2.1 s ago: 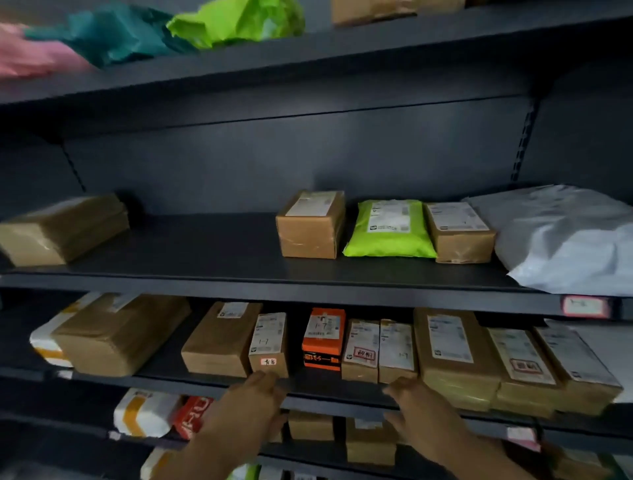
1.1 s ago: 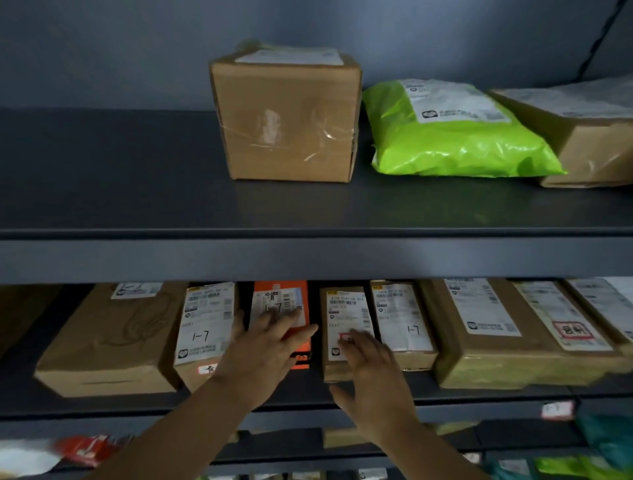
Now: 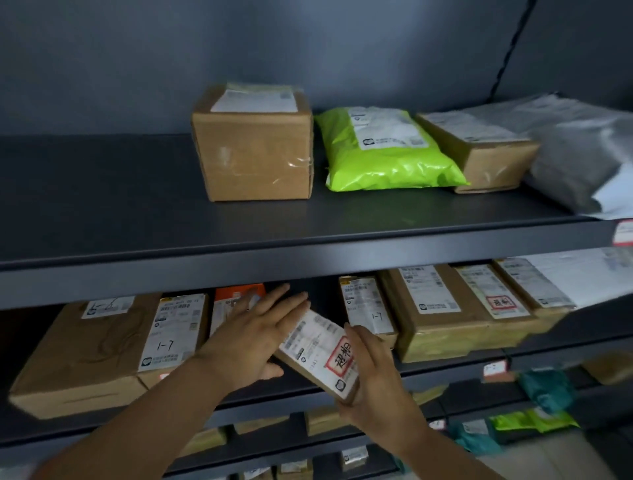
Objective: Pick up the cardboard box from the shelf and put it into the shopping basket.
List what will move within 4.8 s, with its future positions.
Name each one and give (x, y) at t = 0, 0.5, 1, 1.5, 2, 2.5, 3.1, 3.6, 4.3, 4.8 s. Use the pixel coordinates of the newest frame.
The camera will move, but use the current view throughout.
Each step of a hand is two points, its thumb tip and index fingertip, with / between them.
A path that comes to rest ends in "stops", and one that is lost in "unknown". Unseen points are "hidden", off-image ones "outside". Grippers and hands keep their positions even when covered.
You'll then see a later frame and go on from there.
small cardboard box with red sticker and yellow-cornered label: (320, 352) (334, 349) (271, 314) (231, 314) (337, 363) outside hidden hidden hidden outside
narrow cardboard box marked 1-7: (367, 309) (367, 309) (363, 310) (317, 320) (313, 315) stops
left hand: (274, 387)/(301, 303) (303, 373)/(321, 295) (267, 351)/(249, 284) (226, 358)/(192, 289) (311, 404)/(323, 311) outside unknown
right hand: (330, 391)/(343, 316) (358, 384)/(388, 311) (354, 359)/(361, 313) (305, 378)/(308, 324) (370, 412)/(381, 315) outside unknown

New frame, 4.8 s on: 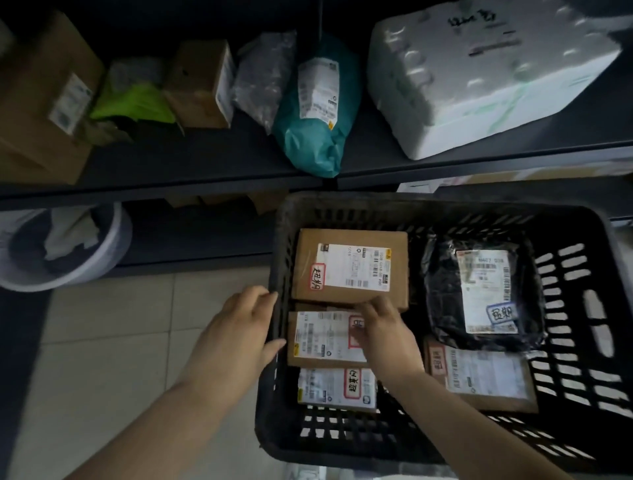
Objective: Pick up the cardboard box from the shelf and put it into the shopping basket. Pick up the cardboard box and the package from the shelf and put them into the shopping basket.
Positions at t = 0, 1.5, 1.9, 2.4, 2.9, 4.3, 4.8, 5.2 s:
left hand: (287, 352)/(281, 301) outside unknown
right hand: (353, 324)/(356, 305) (235, 311)/(211, 219) unknown

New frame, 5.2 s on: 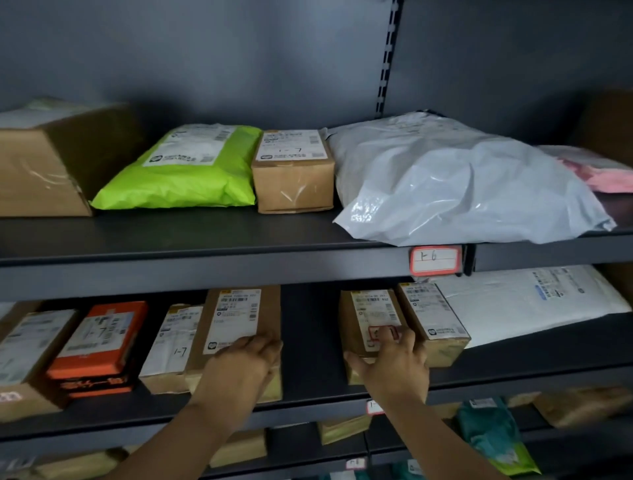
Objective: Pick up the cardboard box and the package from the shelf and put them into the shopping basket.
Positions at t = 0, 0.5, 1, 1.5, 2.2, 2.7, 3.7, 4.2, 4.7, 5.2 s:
larger taped cardboard box with white label: (237, 338) (222, 338) stops
medium taped cardboard box with red sticker: (374, 330) (358, 344) (452, 442) outside hidden hidden hidden hidden hidden hidden
left hand: (262, 415)/(276, 368) (267, 425)/(283, 355) (402, 461)/(456, 362) outside unknown
right hand: (348, 350)/(378, 327) (356, 403)/(390, 324) outside/(514, 408) unknown

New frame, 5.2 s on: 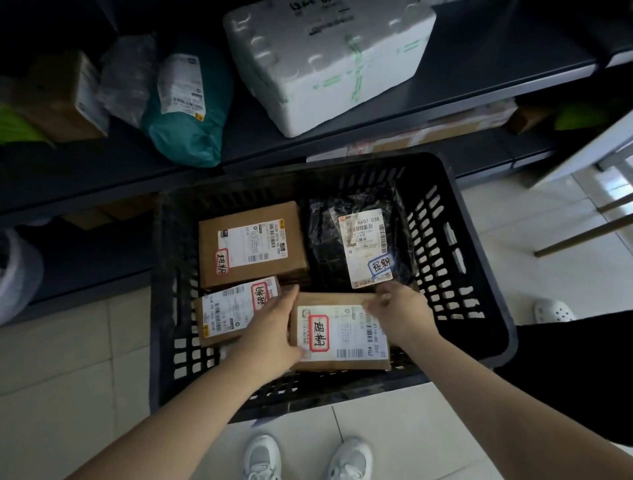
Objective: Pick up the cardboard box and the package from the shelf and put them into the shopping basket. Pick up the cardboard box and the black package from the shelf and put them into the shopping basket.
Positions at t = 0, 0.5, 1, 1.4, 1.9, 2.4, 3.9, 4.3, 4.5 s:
left hand: (307, 350)/(295, 279) (311, 345)/(314, 288) (318, 340)/(330, 289) (308, 328)/(322, 288) outside unknown
right hand: (367, 298)/(376, 287) (396, 266)/(421, 256) (394, 246)/(410, 236) (397, 284)/(408, 246) (339, 107)/(259, 3) unknown

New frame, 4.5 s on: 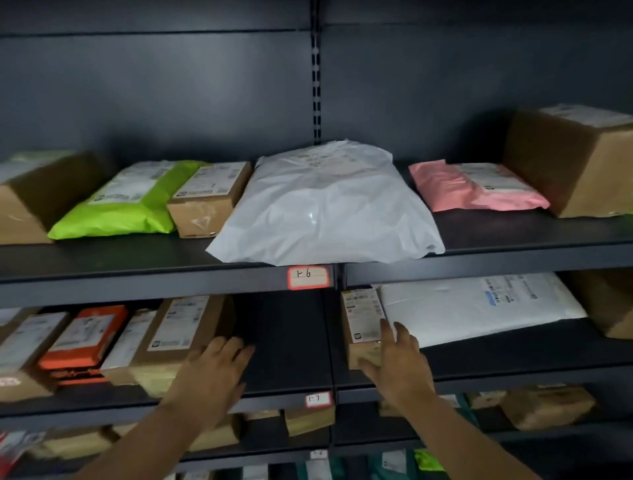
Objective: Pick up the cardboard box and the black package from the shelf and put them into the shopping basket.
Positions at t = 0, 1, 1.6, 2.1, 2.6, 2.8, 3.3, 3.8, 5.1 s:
narrow taped cardboard box with white label: (364, 326) (273, 334) (272, 338) (264, 328) (264, 328) (264, 328) hidden hidden hidden
long white padded mailer: (477, 307) (477, 307) (477, 307) (477, 307) (477, 307) (477, 307) (457, 311) (442, 328) (428, 317)
left hand: (232, 415)/(241, 364) (214, 358)/(213, 319) (253, 391)/(266, 343) (373, 406)/(383, 357) (479, 366)/(470, 325) (480, 336)/(479, 303) (464, 344)/(453, 323) (444, 393)/(437, 387) (564, 336)/(552, 327)
right hand: (359, 353)/(383, 312) (246, 367)/(275, 323) (338, 380)/(366, 339) (493, 383)/(511, 342) (549, 357)/(550, 324) (538, 348)/(536, 318) (523, 354)/(527, 330) (514, 383)/(510, 349) outside

